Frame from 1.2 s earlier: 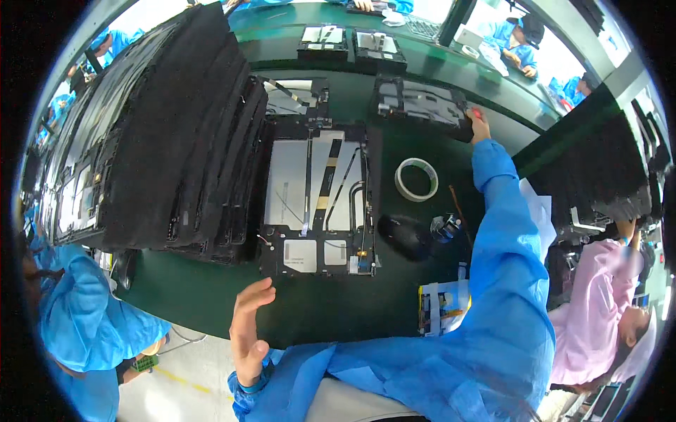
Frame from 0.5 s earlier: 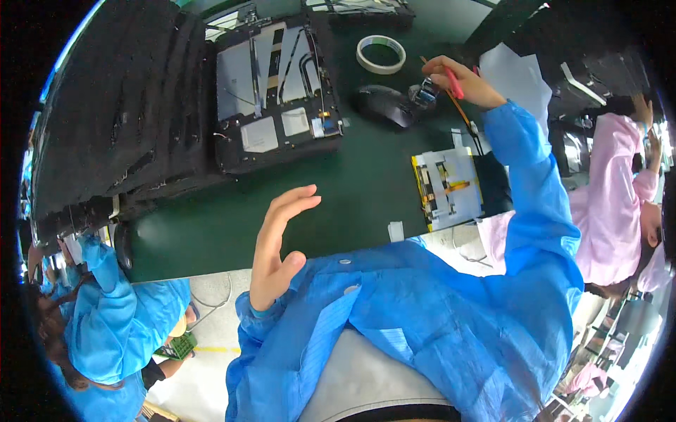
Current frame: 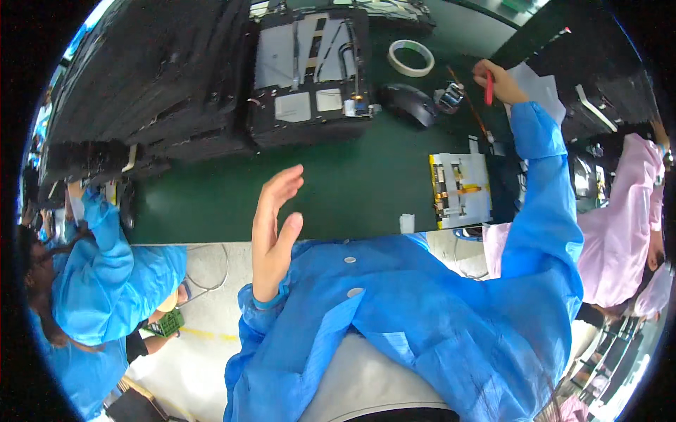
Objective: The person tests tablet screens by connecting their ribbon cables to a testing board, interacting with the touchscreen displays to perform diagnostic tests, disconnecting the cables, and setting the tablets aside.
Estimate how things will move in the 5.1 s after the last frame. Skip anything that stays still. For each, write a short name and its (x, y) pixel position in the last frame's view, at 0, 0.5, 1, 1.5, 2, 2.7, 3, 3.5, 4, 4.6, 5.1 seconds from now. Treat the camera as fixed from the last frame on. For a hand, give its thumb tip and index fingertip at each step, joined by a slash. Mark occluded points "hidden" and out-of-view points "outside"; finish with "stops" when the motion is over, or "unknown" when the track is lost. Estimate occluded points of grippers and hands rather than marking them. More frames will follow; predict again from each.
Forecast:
tablet screen with ribbon cables: (309, 69) (309, 69) (328, 61) (323, 192) (311, 223) (307, 205) (307, 205) (305, 208) (296, 208) (254, 218) (340, 223)
red pen-like tool: (489, 88) (495, 107) stops
left hand: (304, 216)/(297, 171) (285, 157)/(250, 125) (311, 134)/(272, 106) (209, 249)/(228, 206) (259, 267)/(243, 248) (267, 247)/(242, 239) (308, 227)/(305, 191) (272, 211)/(273, 188) (244, 231)/(245, 190) (310, 303)/(329, 159) (370, 313)/(359, 193)
right hand: (478, 79)/(472, 62) (382, 85)/(377, 83) (403, 58)/(382, 65) (437, 192)/(413, 155) (354, 175)/(337, 163) (399, 210)/(407, 169) (359, 246)/(348, 229) (319, 244)/(310, 218) (299, 221)/(280, 194) (290, 237)/(300, 172) (313, 230)/(331, 182)

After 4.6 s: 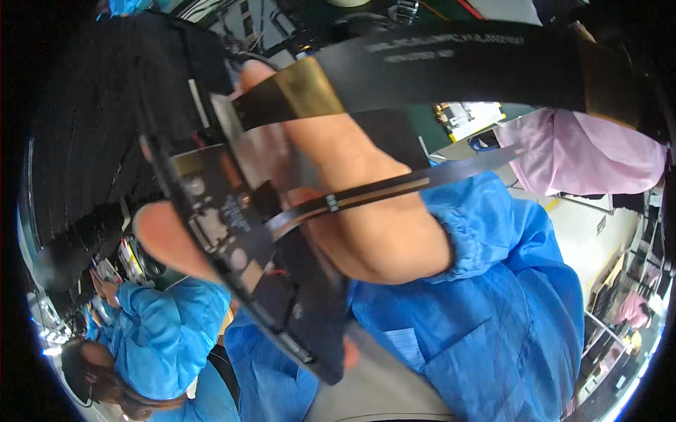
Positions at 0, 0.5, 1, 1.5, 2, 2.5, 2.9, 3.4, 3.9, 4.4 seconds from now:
tablet screen with ribbon cables: (238, 195) (349, 161) (339, 153) (352, 148) stops
left hand: (346, 272)/(302, 90) (426, 257)/(352, 105) (411, 186)/(417, 148) (437, 133)/(439, 113) (433, 80)/(426, 86) (428, 103)/(424, 109) (425, 106)/(422, 110) (425, 110)/(422, 111) (430, 110)/(424, 112) (440, 113)/(434, 107)
right hand: (289, 198)/(258, 104) (323, 184)/(320, 119) (453, 144)/(444, 100) (473, 132)/(463, 88) (461, 113)/(456, 84) (468, 114)/(462, 90) (467, 113)/(460, 93) (453, 126)/(442, 107) (453, 129)/(443, 110) (477, 118)/(470, 90)

